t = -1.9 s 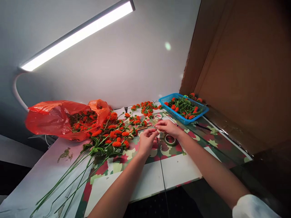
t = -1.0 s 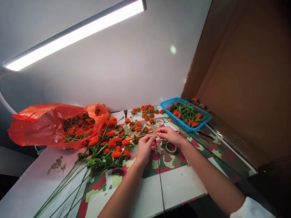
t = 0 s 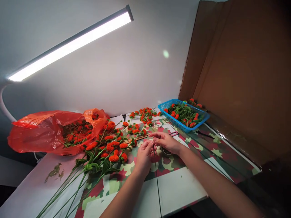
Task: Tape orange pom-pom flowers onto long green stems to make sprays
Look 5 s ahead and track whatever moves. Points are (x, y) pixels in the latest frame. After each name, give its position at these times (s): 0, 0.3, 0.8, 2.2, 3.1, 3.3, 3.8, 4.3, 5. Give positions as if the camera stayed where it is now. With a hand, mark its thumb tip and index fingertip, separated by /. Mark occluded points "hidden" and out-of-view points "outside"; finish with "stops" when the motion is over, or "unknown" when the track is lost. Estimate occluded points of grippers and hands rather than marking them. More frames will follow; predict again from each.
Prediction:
long dark green wire stem: (157, 180) (158, 185) (153, 187) (159, 186) (162, 184) (162, 185) (163, 184) (163, 184) (161, 181)
left hand: (155, 141)/(154, 143) (155, 142)/(155, 145) (157, 143)/(157, 146) (160, 145)/(159, 148) (160, 145)/(160, 146) (160, 145)/(161, 146) (161, 145)/(161, 149) (163, 146)/(159, 145) (159, 144)/(158, 146)
right hand: (153, 140)/(150, 139) (153, 140)/(153, 142) (153, 140)/(154, 143) (155, 138)/(156, 141) (156, 140)/(154, 141) (156, 140)/(156, 142) (157, 139)/(156, 140) (156, 139)/(159, 142) (157, 140)/(156, 141)

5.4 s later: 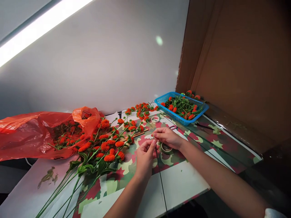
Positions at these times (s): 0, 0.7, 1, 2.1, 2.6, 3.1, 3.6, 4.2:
left hand: (157, 141)/(157, 143) (157, 139)/(157, 142) (157, 140)/(155, 143) (152, 138)/(150, 137) (156, 140)/(153, 137) (156, 139)/(153, 136) (157, 140)/(154, 137) (153, 138)/(150, 137)

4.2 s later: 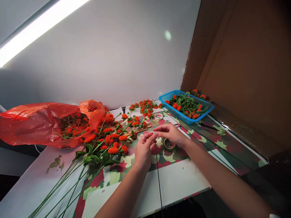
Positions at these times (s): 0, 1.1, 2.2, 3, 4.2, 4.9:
left hand: (156, 134)/(153, 133) (157, 136)/(155, 135) (159, 135)/(158, 137) (161, 137)/(161, 140) (160, 134)/(155, 133) (159, 134)/(151, 134)

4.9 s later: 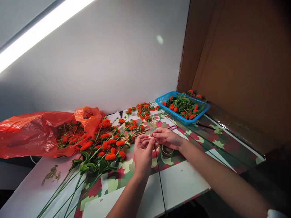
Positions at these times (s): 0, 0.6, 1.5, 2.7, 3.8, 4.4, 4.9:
long dark green wire stem: (160, 177) (161, 177) (162, 179) (163, 179) (159, 179) (162, 179) (176, 178)
left hand: (156, 137)/(148, 138) (158, 139)/(158, 141) (156, 140)/(157, 141) (157, 141)/(158, 141) (159, 142)/(160, 146) (158, 141)/(159, 142) (159, 142)/(161, 143)

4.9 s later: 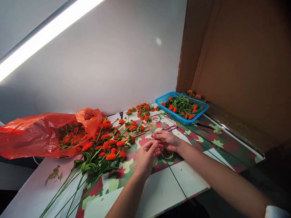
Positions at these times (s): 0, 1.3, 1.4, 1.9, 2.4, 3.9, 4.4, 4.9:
long dark green wire stem: (175, 177) (169, 177) (169, 177) (166, 176) (167, 176) (157, 177) (154, 179) (155, 182)
left hand: (158, 142)/(160, 143) (160, 143)/(161, 141) (159, 143)/(160, 142) (159, 142)/(160, 141) (160, 143)/(161, 142) (152, 137)/(151, 140) (153, 138)/(151, 136) (153, 139)/(147, 137)

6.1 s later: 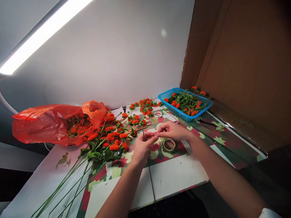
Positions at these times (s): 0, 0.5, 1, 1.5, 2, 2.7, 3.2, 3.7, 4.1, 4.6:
long dark green wire stem: (151, 174) (156, 172) (159, 173) (158, 173) (156, 173) (156, 173) (157, 173) (158, 173) (157, 172) (153, 171)
left hand: (159, 136)/(154, 136) (154, 134)/(153, 134) (158, 135)/(155, 131) (159, 135)/(156, 133) (154, 133)/(155, 135) (156, 133)/(155, 134) (158, 134)/(155, 134) (157, 133)/(156, 136) (158, 133)/(156, 135) (154, 131)/(154, 135)
right hand: (157, 135)/(157, 137) (155, 132)/(154, 135) (155, 130)/(156, 132) (155, 131)/(156, 133) (153, 133)/(153, 134) (153, 132)/(153, 132) (153, 131)/(154, 133) (153, 130)/(154, 132) (152, 131)/(155, 133) (151, 130)/(152, 131)

